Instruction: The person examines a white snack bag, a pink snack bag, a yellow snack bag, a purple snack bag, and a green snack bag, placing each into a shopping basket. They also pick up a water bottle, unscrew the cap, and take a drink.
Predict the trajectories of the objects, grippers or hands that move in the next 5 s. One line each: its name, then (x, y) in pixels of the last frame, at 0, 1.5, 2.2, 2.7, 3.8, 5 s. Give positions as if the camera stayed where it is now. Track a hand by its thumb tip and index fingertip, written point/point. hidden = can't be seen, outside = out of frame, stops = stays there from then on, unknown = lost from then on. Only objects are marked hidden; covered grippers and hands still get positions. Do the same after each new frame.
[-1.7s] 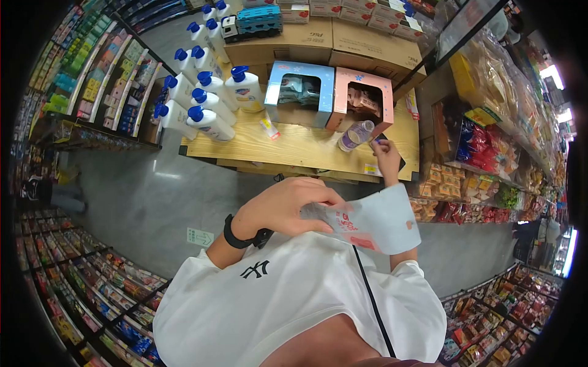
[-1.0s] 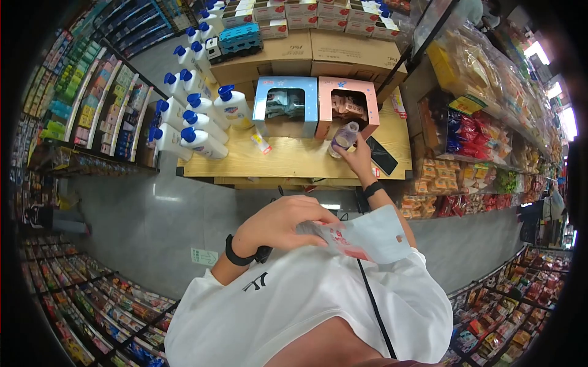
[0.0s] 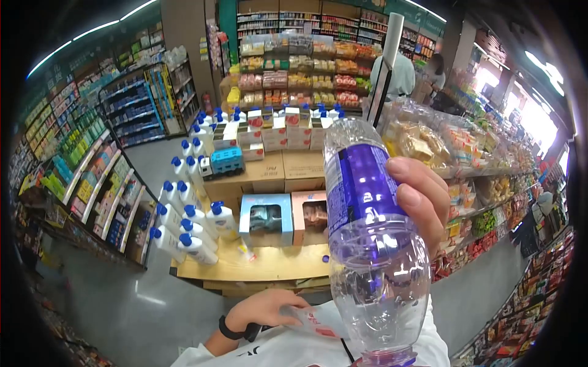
clear water bottle with purple label: (372, 234) (314, 241) (310, 242) (310, 245) (310, 245) hidden
white and red snack bag: (320, 321) (322, 327) (320, 320) (332, 316) (475, 347) (513, 282)
left hand: (298, 323)/(308, 308) (290, 331)/(300, 318) (292, 327)/(299, 313) (304, 322)/(310, 308) (472, 347)/(473, 340) (510, 280)/(509, 276)
right hand: (344, 218)/(392, 187) (304, 259)/(312, 226) (303, 249)/(315, 236) (320, 266)/(337, 249) (464, 366)/(466, 363) (512, 296)/(511, 297)

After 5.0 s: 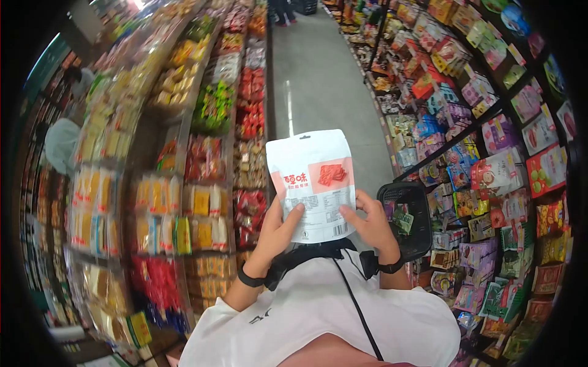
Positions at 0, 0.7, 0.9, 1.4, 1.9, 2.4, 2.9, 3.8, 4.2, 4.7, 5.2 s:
white and red snack bag: (312, 186) (363, 83) (364, 72) (345, 37) (372, 24) (382, 20) (373, 7) (407, 36) (414, 37) (419, 32) (424, 41)
left hand: (301, 206)/(295, 187) (357, 85)/(352, 77) (356, 72)/(354, 67) (335, 32)/(334, 31) (365, 19)/(365, 19) (374, 14)/(376, 16) outside/(366, 1) (407, 25)/(409, 26) (414, 28)/(416, 29) stops
right hand: (341, 209)/(342, 200) (385, 96)/(386, 96) (383, 82)/(384, 81) (357, 42)/(358, 42) (384, 25)/(384, 29) (396, 21)/(394, 25) (384, 9)/(383, 10) (403, 34)/(408, 36) (423, 38)/(420, 41) (425, 35)/(422, 37) (434, 40)/(431, 45)

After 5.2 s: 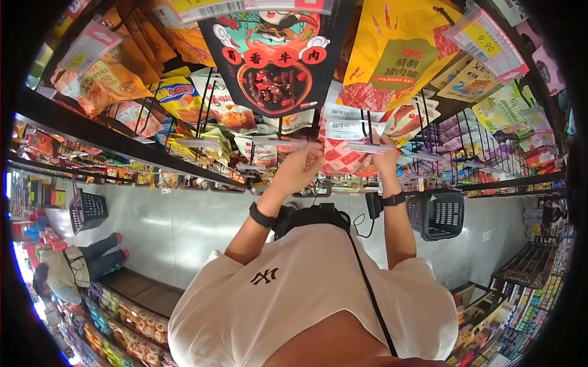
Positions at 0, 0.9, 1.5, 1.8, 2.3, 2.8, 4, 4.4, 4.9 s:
purple and pink snack bag: hidden hidden (421, 218) (421, 218) (421, 218) (421, 218) (421, 218) (418, 217) (433, 216)
left hand: (323, 162)/(320, 148) (417, 242)/(420, 236) (464, 288)/(464, 288) (479, 288)/(479, 289) (491, 284)/(490, 283) (505, 263)/(504, 260) (459, 258)/(457, 256) (437, 267)/(434, 267) (455, 262)/(452, 260)
right hand: (372, 131)/(368, 139) (456, 248)/(454, 242) (475, 305)/(475, 301) (483, 302)/(483, 299) (494, 299)/(493, 297) (508, 260)/(506, 258) (444, 224)/(445, 226) (418, 220)/(419, 219) (435, 217)/(434, 216)

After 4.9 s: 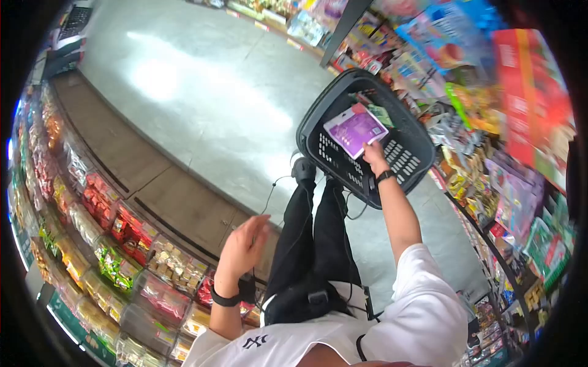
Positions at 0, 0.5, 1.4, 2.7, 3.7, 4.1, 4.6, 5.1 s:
purple and pink snack bag: (356, 131) (427, 276) outside outside outside outside outside outside
left hand: (264, 228)/(266, 218) (287, 336)/(283, 297) outside outside outside outside outside unknown
right hand: (363, 142)/(363, 141) (432, 290)/(436, 270) outside outside outside outside outside outside

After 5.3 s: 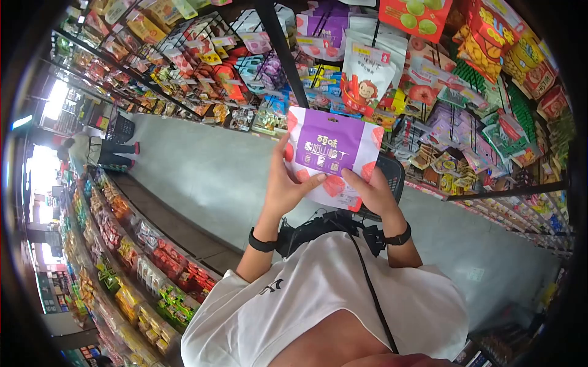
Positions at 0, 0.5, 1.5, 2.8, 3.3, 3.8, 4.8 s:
purple and pink snack bag: (331, 156) (342, 110) (327, 74) (329, 68) (326, 62) (323, 45) (323, 45)
left hand: (322, 176)/(288, 135) (314, 124)/(301, 100) (293, 63)/(299, 58) (299, 57)/(298, 59) (296, 53)/(296, 53) (283, 52)/(287, 54) (324, 191)/(334, 187)
right hand: (345, 172)/(341, 157) (356, 116)/(359, 111) (334, 81)/(337, 80) (339, 60)/(342, 63) (338, 43)/(346, 54) (340, 65)/(352, 71) (370, 291)/(370, 284)

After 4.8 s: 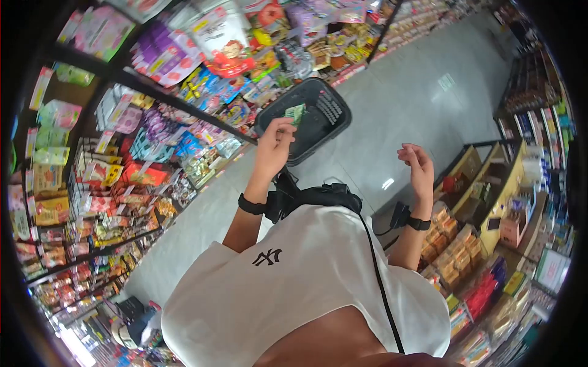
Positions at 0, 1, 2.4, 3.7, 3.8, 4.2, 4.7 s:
small light green snack packet: (295, 114) (295, 114) (295, 114) (291, 122) (292, 122) (313, 115) (310, 86)
left hand: (289, 131)/(292, 121) (431, 85)/(435, 87) (360, 70)/(357, 66) (358, 128)/(357, 128) (357, 127)/(356, 127) (359, 122)/(357, 123) (352, 79)/(335, 78)
right hand: (410, 148)/(403, 146) (460, 97)/(456, 92) (352, 25)/(346, 30) (292, 114)/(286, 113) (288, 113)/(288, 112) (303, 105)/(305, 104) (319, 58)/(318, 58)

